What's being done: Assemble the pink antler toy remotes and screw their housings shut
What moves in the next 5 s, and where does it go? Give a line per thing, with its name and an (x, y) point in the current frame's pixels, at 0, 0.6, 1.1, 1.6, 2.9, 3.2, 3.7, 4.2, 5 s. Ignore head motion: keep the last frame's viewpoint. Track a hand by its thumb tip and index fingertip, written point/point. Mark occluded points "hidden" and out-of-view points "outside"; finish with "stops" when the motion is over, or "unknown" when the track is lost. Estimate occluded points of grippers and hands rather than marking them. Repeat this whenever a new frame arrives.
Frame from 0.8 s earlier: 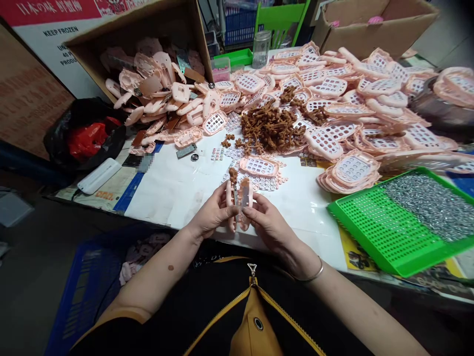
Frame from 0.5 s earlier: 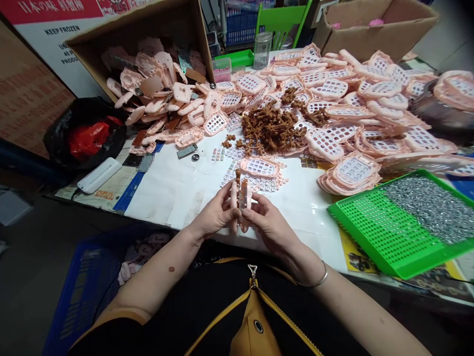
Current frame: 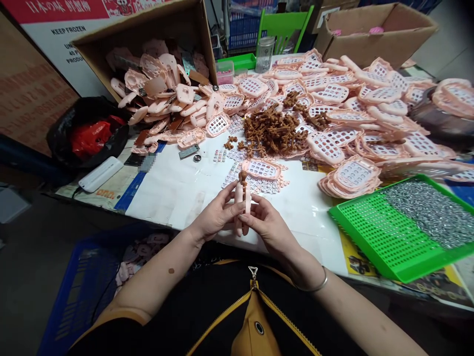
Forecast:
pink antler toy remote: (242, 206) (244, 215) (240, 211) (259, 209) (281, 204) (280, 203) (242, 196) (245, 205) (248, 207)
left hand: (246, 202)/(239, 181) (244, 204)/(244, 184) (239, 203)/(240, 195) (262, 213)/(261, 201) (280, 222)/(257, 217) (275, 220)/(260, 208) (244, 211)/(251, 203) (243, 214)/(248, 196) (243, 213)/(249, 195)
right hand: (238, 214)/(242, 195) (250, 231)/(237, 209) (245, 218)/(240, 212) (267, 215)/(260, 200) (308, 193)/(299, 190) (304, 194)/(297, 188) (247, 218)/(254, 203) (251, 227)/(253, 196) (258, 228)/(256, 196)

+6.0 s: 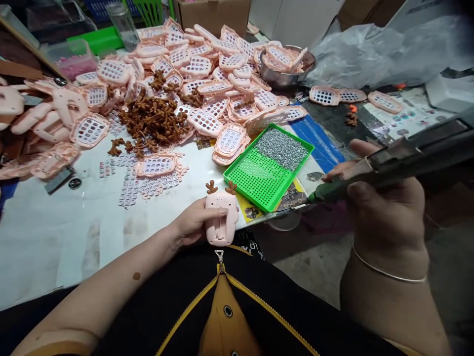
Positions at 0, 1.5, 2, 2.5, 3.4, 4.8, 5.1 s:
pink antler toy remote: (221, 217) (225, 219) (226, 219) (227, 222) (224, 220) (230, 225) (221, 208)
electric screwdriver: (400, 160) hidden (293, 180) (301, 197) (354, 158) (284, 203) (356, 163)
left hand: (230, 210)/(233, 205) (234, 205)/(235, 201) (235, 204)/(237, 201) (237, 208)/(240, 205) (231, 208)/(231, 203) (243, 223)/(243, 214) (224, 203)/(224, 195)

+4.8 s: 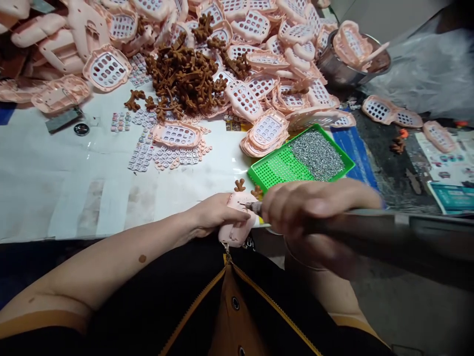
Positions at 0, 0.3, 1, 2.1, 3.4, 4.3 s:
pink antler toy remote: (238, 219) (232, 198) (226, 193) (230, 189) (225, 190) (234, 187)
electric screwdriver: (370, 231) (437, 200) (434, 199) (374, 235) (438, 190) (359, 252)
left hand: (255, 221)/(254, 211) (238, 194)/(238, 186) (232, 182)/(235, 177) (236, 175)/(234, 169) (229, 178)/(229, 172) (237, 172)/(234, 171)
right hand: (303, 242)/(308, 227) (393, 185)/(406, 175) (385, 179)/(399, 170) (284, 231)/(299, 222) (364, 173)/(374, 161) (273, 246)/(283, 235)

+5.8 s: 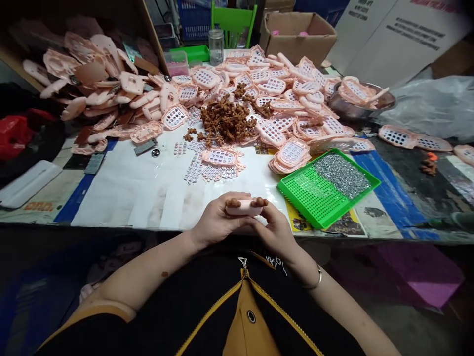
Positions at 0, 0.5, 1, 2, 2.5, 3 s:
pink antler toy remote: (244, 207) (255, 204) (237, 205) (198, 211) (102, 295) hidden
left hand: (256, 221)/(254, 203) (243, 215)/(248, 198) (238, 209)/(238, 198) (193, 209)/(197, 193) (102, 254)/(104, 262) (60, 205)/(68, 201)
right hand: (246, 218)/(243, 203) (247, 212)/(249, 202) (237, 216)/(235, 209) (212, 231)/(206, 218) (221, 211)/(224, 208) (230, 216)/(229, 215)

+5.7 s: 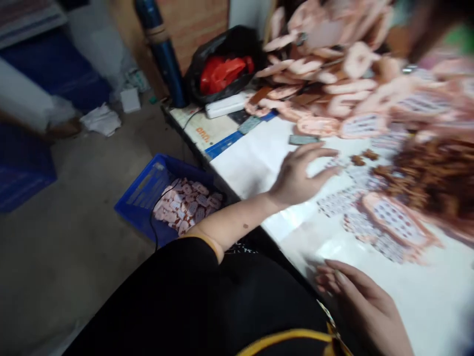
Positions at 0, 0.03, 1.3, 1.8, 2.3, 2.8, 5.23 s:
pink back housing shell: (318, 127) (318, 127) hidden (356, 188) (361, 238) (351, 198) (375, 181)
small circuit board: (302, 139) (302, 139) (302, 139) (317, 223) (314, 254) (347, 231) (344, 225)
small round black speaker: (307, 148) (307, 148) (307, 148) (314, 241) (311, 235) (309, 229) (320, 233)
right hand: (338, 277)/(328, 265) (335, 276)/(324, 265) (308, 253)/(292, 245) (355, 223)/(347, 200) (372, 240)/(341, 230) (325, 245)/(322, 232) (342, 236)/(332, 242)

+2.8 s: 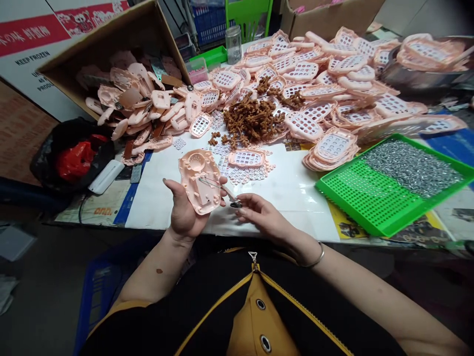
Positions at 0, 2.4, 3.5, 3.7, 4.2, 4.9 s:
pink back housing shell: (201, 181) (200, 165) (237, 201) (240, 206) (243, 203) (242, 201)
small circuit board: (229, 194) (225, 193) (255, 220) hidden hidden hidden
small round black speaker: (236, 205) (240, 202) (262, 202) (253, 191) (255, 189) (263, 187)
left hand: (165, 173)/(213, 168) (191, 182)/(197, 151) (216, 187)/(247, 204) (222, 192)/(255, 214) (227, 199)/(255, 199) (224, 202)/(254, 193)
right hand: (240, 208)/(240, 200) (242, 194)/(241, 202) (264, 210)/(261, 198) (259, 203)/(253, 195) (260, 193)/(256, 187) (267, 194)/(263, 187)

